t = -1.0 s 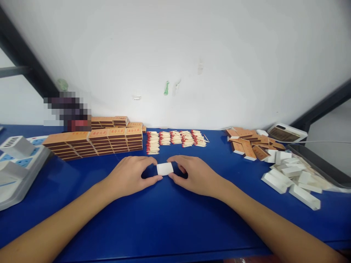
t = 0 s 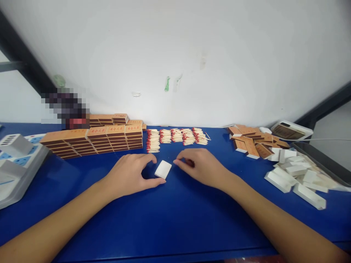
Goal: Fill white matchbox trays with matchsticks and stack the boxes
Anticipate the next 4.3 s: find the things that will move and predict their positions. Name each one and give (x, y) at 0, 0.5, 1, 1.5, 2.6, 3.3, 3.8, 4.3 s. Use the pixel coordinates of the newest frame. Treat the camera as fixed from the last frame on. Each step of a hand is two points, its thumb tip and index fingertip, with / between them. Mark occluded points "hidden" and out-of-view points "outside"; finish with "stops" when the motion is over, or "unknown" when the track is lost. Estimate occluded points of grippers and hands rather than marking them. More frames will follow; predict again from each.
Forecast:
white matchbox tray: (163, 169) (164, 171) (164, 171) (166, 172) (168, 170) (170, 172) (168, 170) (168, 169)
red-tipped matchstick: (189, 144) (189, 146) (190, 148) (173, 159) (169, 171) (169, 177) (168, 175) hidden
red-tipped matchstick: hidden hidden hidden hidden (190, 149) (189, 151) (189, 152) (169, 171)
left hand: (164, 179)/(154, 165) (163, 176)/(162, 167) (158, 178)/(155, 167) (161, 175)/(167, 163) (163, 176)/(164, 166) stops
right hand: (176, 162)/(178, 165) (191, 146)/(192, 148) (192, 146)/(194, 150) (177, 158)/(179, 163) (172, 170)/(172, 171) (184, 154)/(183, 155) (191, 149)/(193, 154) (172, 170)/(172, 172)

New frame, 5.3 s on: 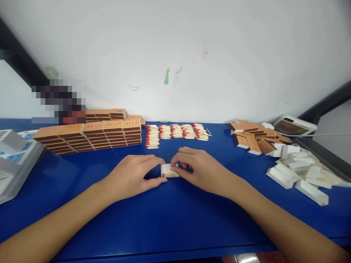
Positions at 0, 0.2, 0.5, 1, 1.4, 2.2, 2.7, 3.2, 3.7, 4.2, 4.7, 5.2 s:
red-tipped matchstick: (189, 148) (189, 148) (187, 148) (169, 170) hidden hidden hidden hidden hidden hidden hidden hidden
red-tipped matchstick: hidden hidden hidden hidden (190, 138) (185, 146) (168, 166) hidden hidden hidden hidden hidden
red-tipped matchstick: hidden hidden hidden hidden hidden hidden (189, 147) (185, 149) (181, 151) (169, 168) hidden hidden
red-tipped matchstick: hidden hidden hidden hidden hidden hidden (188, 144) (188, 144) (188, 144) (188, 144) (188, 145) (167, 169)
left hand: (166, 177)/(164, 166) (163, 173)/(162, 163) (164, 173)/(161, 162) (164, 174)/(163, 163) (163, 173)/(163, 164) (162, 172)/(161, 163) (164, 173)/(162, 163) (163, 173)/(162, 163) (161, 171)/(160, 161) (164, 175)/(162, 164) stops
right hand: (175, 166)/(173, 168) (187, 150)/(189, 151) (191, 147)/(193, 150) (178, 161)/(177, 163) (194, 138)/(193, 140) (188, 146)/(190, 150) (173, 166)/(173, 168) (182, 153)/(181, 155) (184, 150)/(186, 154) (173, 165)/(173, 168) (190, 144)/(191, 145) (171, 169)/(172, 172)

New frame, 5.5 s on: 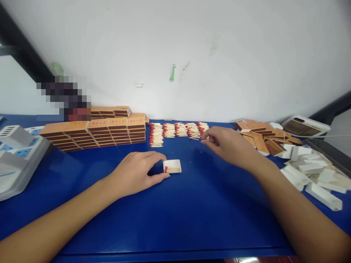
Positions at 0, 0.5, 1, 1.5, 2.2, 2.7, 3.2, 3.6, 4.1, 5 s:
red-tipped matchstick: (206, 142) (184, 154) hidden hidden hidden hidden hidden hidden hidden hidden
red-tipped matchstick: hidden hidden hidden (207, 140) (172, 167) hidden hidden hidden hidden hidden
red-tipped matchstick: hidden hidden hidden (194, 140) (194, 140) (191, 144) (188, 148) (171, 165) hidden hidden
red-tipped matchstick: hidden hidden hidden hidden hidden hidden (186, 147) (170, 148) (172, 150) hidden
right hand: (203, 141)/(204, 143) (187, 154)/(189, 156) (202, 143)/(203, 145) (212, 140)/(212, 143) (176, 165)/(176, 167) (192, 146)/(190, 147) (192, 146)/(194, 150) (176, 165)/(178, 168) (176, 149)/(177, 152) (201, 137)/(200, 136)

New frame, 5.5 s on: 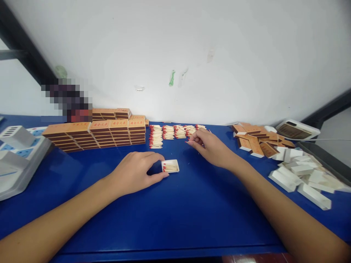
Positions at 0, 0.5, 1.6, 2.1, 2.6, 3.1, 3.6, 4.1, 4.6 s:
red-tipped matchstick: (190, 142) (172, 168) hidden hidden hidden hidden hidden hidden hidden
red-tipped matchstick: hidden hidden (205, 145) (171, 167) (173, 170) (173, 168) hidden hidden hidden
red-tipped matchstick: hidden hidden (193, 141) (193, 141) (193, 141) (193, 141) (192, 144) (179, 155) (173, 166)
left hand: (166, 172)/(164, 161) (167, 175)/(166, 164) (167, 176)/(166, 165) (168, 176)/(166, 166) (169, 178)/(166, 168) (168, 176)/(167, 166) (168, 175)/(166, 164) stops
right hand: (189, 142)/(191, 145) (183, 154)/(184, 158) (204, 143)/(206, 146) (173, 166)/(174, 169) (174, 167)/(173, 168) (176, 166)/(178, 167) (193, 142)/(196, 145) (181, 152)/(183, 156) (189, 147)/(190, 148)

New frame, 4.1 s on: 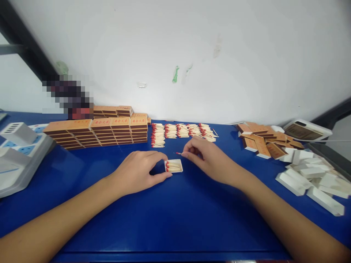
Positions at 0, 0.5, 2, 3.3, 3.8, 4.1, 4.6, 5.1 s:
red-tipped matchstick: (181, 154) (175, 166) hidden hidden hidden hidden hidden hidden
red-tipped matchstick: hidden (198, 144) (173, 163) (174, 166) hidden hidden hidden hidden
red-tipped matchstick: hidden hidden hidden (209, 140) (209, 140) (209, 141) (173, 165) (174, 166)
right hand: (184, 151)/(186, 155) (191, 146)/(193, 147) (173, 162)/(174, 165) (179, 164)/(177, 165) (213, 139)/(214, 141) (211, 141)/(215, 145) (179, 164)/(178, 167) (182, 164)/(183, 168)

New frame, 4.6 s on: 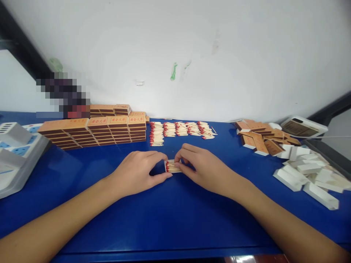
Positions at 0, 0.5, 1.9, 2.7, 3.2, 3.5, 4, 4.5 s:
red-tipped matchstick: hidden hidden (199, 147) (191, 155) (177, 161) (173, 167) (174, 167) hidden
red-tipped matchstick: hidden hidden (203, 153) (199, 147) (199, 147) (199, 147) (199, 147) hidden
right hand: (178, 163)/(178, 166) (182, 163)/(183, 167) (200, 146)/(205, 151) (192, 156)/(198, 161) (182, 163)/(183, 164) (177, 166)/(178, 167) (183, 166)/(183, 168) (192, 151)/(192, 155)

